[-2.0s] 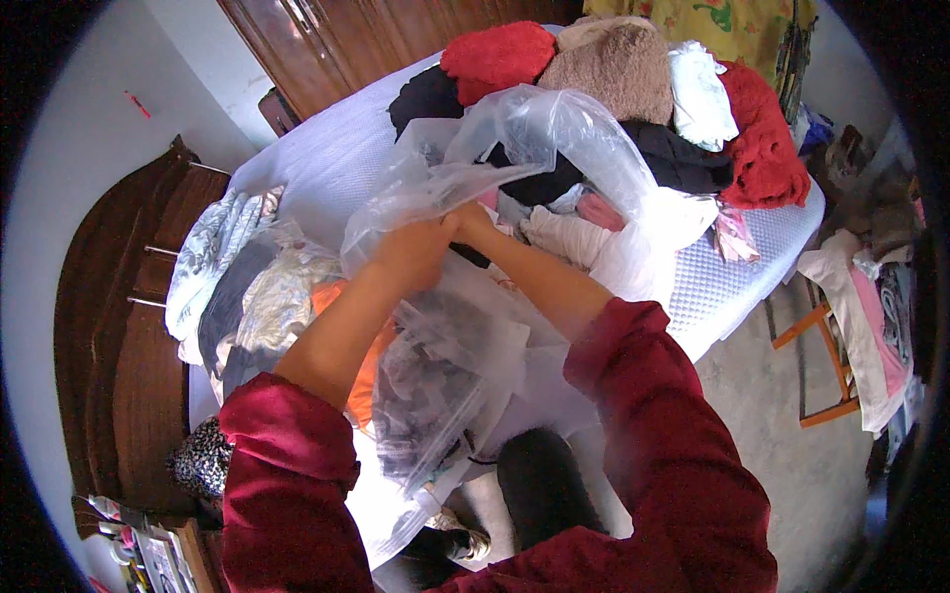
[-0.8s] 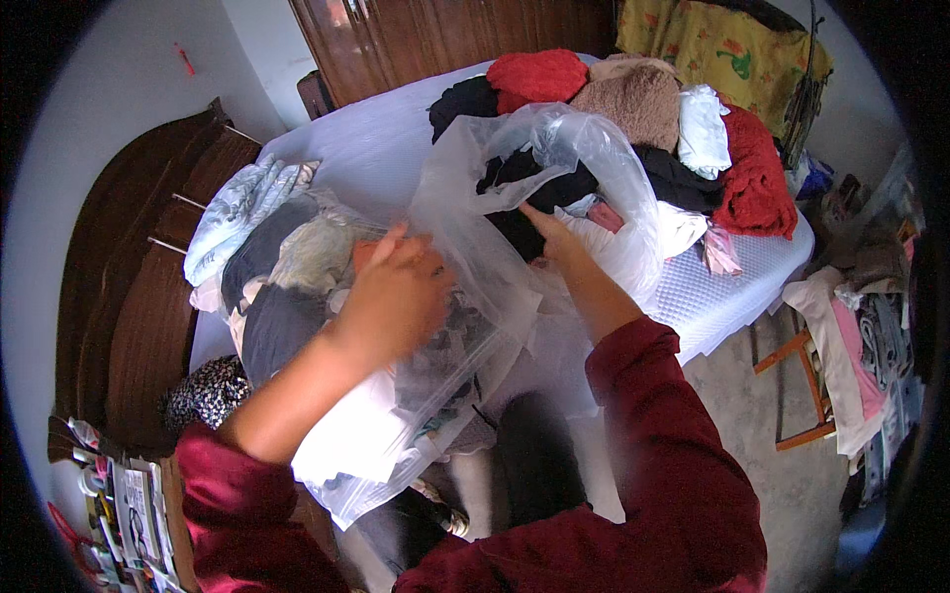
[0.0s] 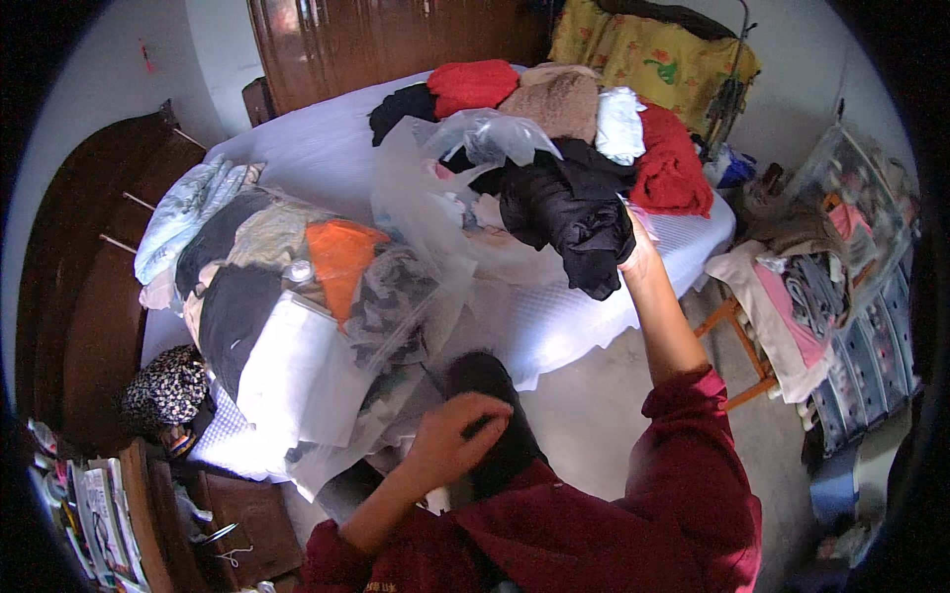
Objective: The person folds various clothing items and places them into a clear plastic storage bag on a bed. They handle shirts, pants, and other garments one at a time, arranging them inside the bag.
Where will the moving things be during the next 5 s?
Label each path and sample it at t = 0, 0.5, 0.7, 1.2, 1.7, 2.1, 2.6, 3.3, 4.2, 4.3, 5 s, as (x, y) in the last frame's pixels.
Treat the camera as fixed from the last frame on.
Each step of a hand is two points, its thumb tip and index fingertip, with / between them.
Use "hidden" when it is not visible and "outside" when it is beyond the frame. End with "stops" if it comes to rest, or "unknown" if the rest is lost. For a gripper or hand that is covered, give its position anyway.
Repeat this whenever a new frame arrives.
black garment: (572, 212) (411, 396) (409, 428) (503, 441) (523, 418) (513, 406) (444, 411) (331, 311) (312, 298) (310, 298) (324, 285)
left hand: (503, 425)/(503, 411) (387, 348)/(440, 324) (370, 392)/(411, 370) (464, 399)/(487, 397) (459, 421)/(459, 368) (493, 427)/(503, 378) (348, 365)/(342, 351) (362, 371)/(360, 361) (363, 369)/(363, 364) (367, 367)/(367, 362) (343, 289)/(296, 280)
right hand: (591, 192)/(568, 190) (471, 355)/(456, 320) (502, 323)/(485, 308) (521, 389)/(494, 381) (523, 410)/(503, 396) (477, 426)/(461, 411) (423, 412)/(409, 385) (348, 267)/(362, 241) (326, 268)/(337, 250) (335, 269)/(346, 252) (375, 330)/(346, 320)

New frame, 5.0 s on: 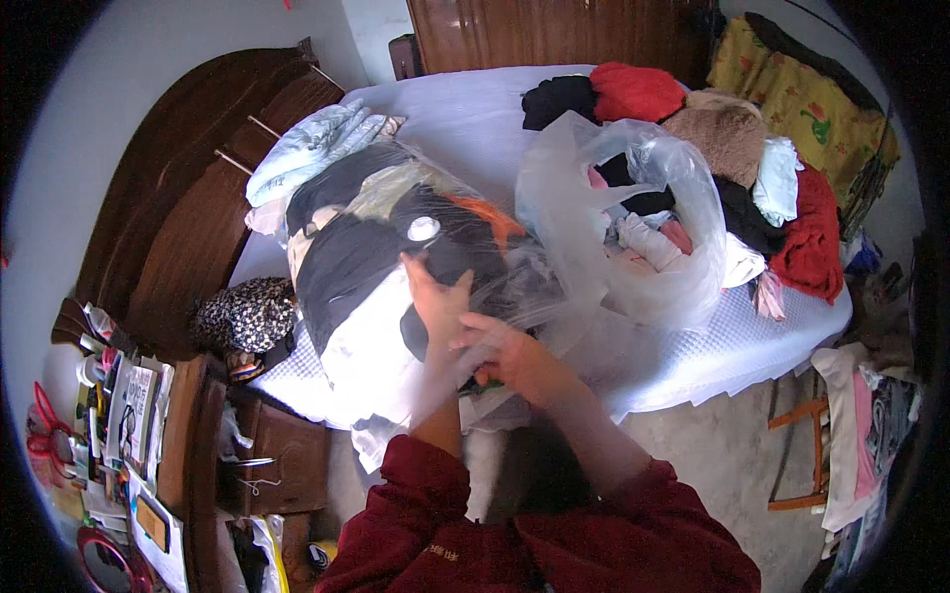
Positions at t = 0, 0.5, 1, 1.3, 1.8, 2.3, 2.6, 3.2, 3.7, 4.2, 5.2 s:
black garment: (453, 267) (466, 254) (469, 248) (470, 241) (491, 235) (479, 236) (480, 233) (471, 230) (481, 236) (483, 262) (483, 262)
white folded garment: hidden hidden hidden hidden hidden hidden hidden hidden (687, 265) (605, 394) (470, 393)
left hand: (470, 274)/(422, 250) (479, 290)/(462, 257) (483, 225)/(440, 205) (493, 234)/(454, 209) (507, 279)/(489, 245) (505, 290)/(486, 253) (507, 287)/(489, 250) (518, 286)/(497, 250) (513, 288)/(492, 254) (561, 377)/(596, 361) (400, 429)/(389, 417)
right hand: (496, 337)/(467, 315) (490, 330)/(467, 345) (475, 331)/(453, 345) (490, 359)/(469, 370) (600, 240)/(605, 236) (559, 209)/(567, 204) (571, 196)/(583, 185) (575, 191)/(585, 176) (709, 262)/(702, 244) (622, 455)/(648, 383) (483, 382)/(487, 360)

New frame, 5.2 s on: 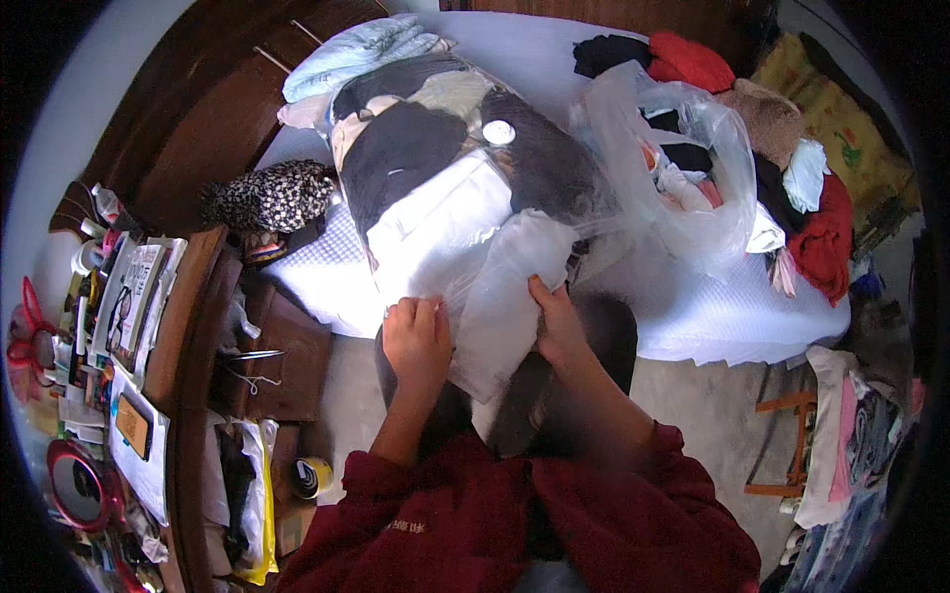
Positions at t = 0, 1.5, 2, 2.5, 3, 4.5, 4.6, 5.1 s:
white folded garment: (505, 296) (442, 184) (452, 175) stops
left hand: (442, 313)/(434, 297) (444, 316)/(440, 317) (441, 325)/(438, 323) (530, 366)/(532, 360) (530, 353)/(533, 348) (539, 363)/(539, 357) (539, 364)/(540, 358) (539, 375)/(541, 369)
right hand: (532, 276)/(533, 260) (457, 182)/(481, 149) (424, 192)/(458, 143) (644, 223)/(639, 219) (609, 155)/(630, 145) (581, 132)/(602, 126) (590, 132)/(609, 127) (584, 140)/(603, 135)

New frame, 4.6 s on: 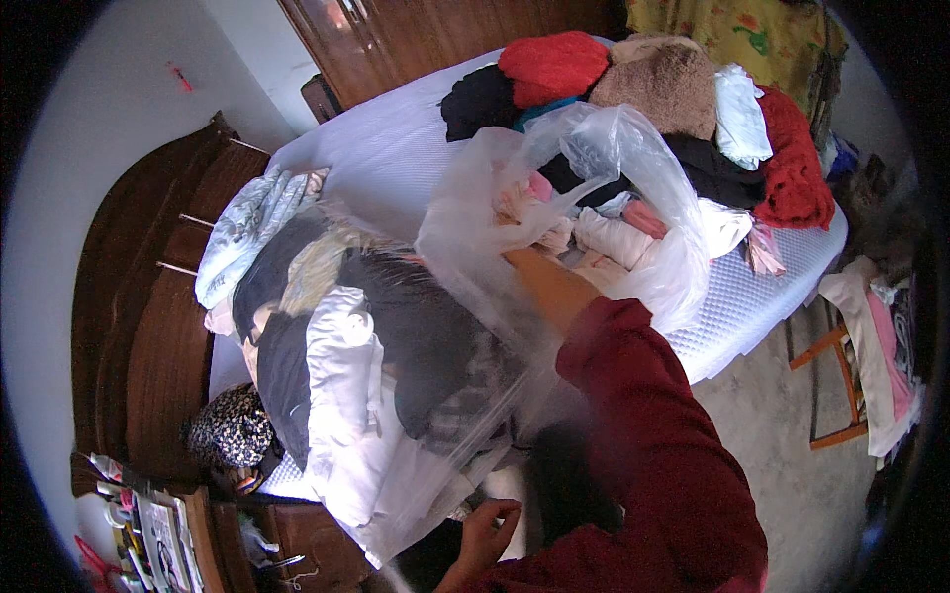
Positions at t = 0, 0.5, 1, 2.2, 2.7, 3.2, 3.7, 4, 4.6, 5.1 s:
blue and white patterned garment: hidden hidden hidden hidden hidden hidden (682, 237) (795, 312) (614, 524) (658, 547)
rust orange garment: hidden hidden hidden hidden hidden hidden (621, 243) (687, 282) (537, 485) (568, 537)
left hand: (516, 512)/(515, 505) (521, 519)/(522, 512) (527, 519)/(528, 508) (534, 520)/(535, 510) (530, 522)/(532, 512) (537, 519)/(540, 510) (549, 523)/(550, 513) (609, 484)/(610, 441) (530, 489)/(558, 468) (561, 532)/(568, 470)
right hand: (477, 220)/(497, 197) (475, 234)/(495, 213) (457, 225)/(476, 205) (487, 242)/(497, 226) (475, 238)/(484, 223) (482, 207)/(489, 198) (665, 204)/(643, 205) (773, 327)/(748, 312) (613, 537)/(643, 484) (651, 556)/(651, 522)

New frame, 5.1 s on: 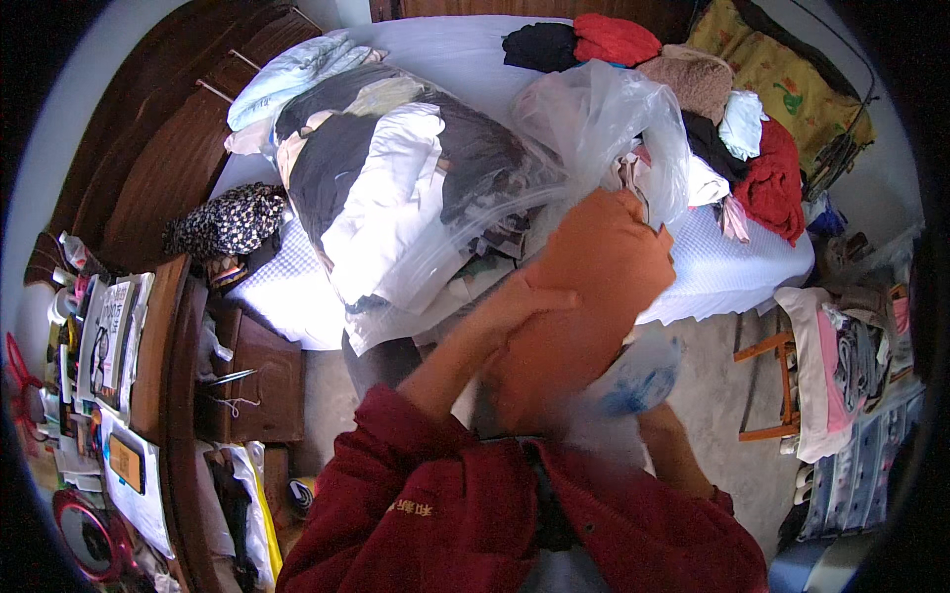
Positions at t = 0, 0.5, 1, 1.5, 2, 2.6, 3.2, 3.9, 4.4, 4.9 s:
blue and white patterned garment: (631, 388) (603, 313) (474, 242) (419, 179) (391, 136) (355, 115) (349, 110) (335, 110) stops
rust orange garment: (579, 304) (504, 413) (483, 407) (483, 407) (483, 407) hidden hidden hidden hidden hidden
clear vacuum storage bag with valve: (408, 190) (408, 190) (393, 188) (392, 179) (381, 171) (372, 156) (368, 149) (367, 134) (363, 135) (358, 121)
left hand: (574, 296)/(575, 264) (514, 396)/(523, 378) (436, 305)/(429, 278) (426, 240)/(423, 233) (430, 251)/(430, 241) (438, 248)/(437, 243) (445, 249)/(443, 238) (451, 253)/(447, 238) (454, 259)/(449, 251) (446, 249)/(442, 245)
right hand: (629, 386)/(622, 371) (616, 294)/(600, 288) (487, 223)/(483, 224) (424, 153)/(433, 167) (373, 149)/(382, 133) (329, 140)/(341, 106) (332, 150)/(334, 125) (324, 119)/(326, 110) (316, 138)/(314, 119) (316, 146)/(313, 137)

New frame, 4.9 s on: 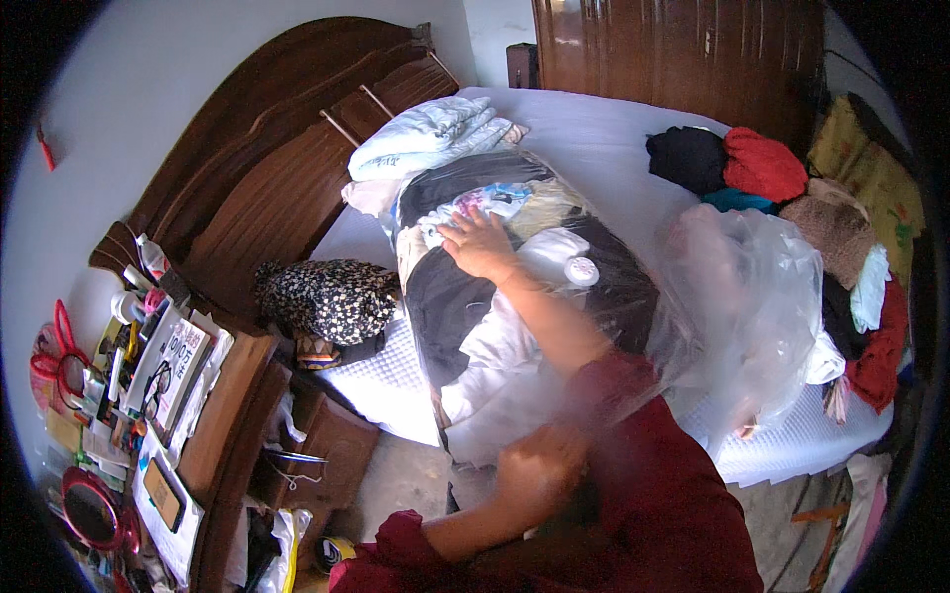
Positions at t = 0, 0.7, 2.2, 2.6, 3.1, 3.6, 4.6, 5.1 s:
rust orange garment: hidden (579, 557) (602, 504) (616, 490) (564, 392) (524, 330) (492, 351) (489, 344)
clear vacuum storage bag with valve: (520, 304) (609, 442) (609, 442) (609, 442) (561, 410) (537, 366) (508, 354) (520, 362)
left hand: (575, 450)/(573, 449) (562, 545)/(556, 509) (606, 516)/(605, 479) (609, 509)/(608, 464) (564, 446)/(568, 429) (582, 453)/(585, 437) (586, 455)/(597, 426) (583, 450)/(593, 425)
right hand: (446, 246)/(444, 231) (624, 530)/(653, 491) (661, 515)/(637, 483) (634, 494)/(622, 472) (590, 390)/(575, 372) (536, 275)/(540, 261) (465, 332)/(470, 285) (491, 377)/(482, 337)

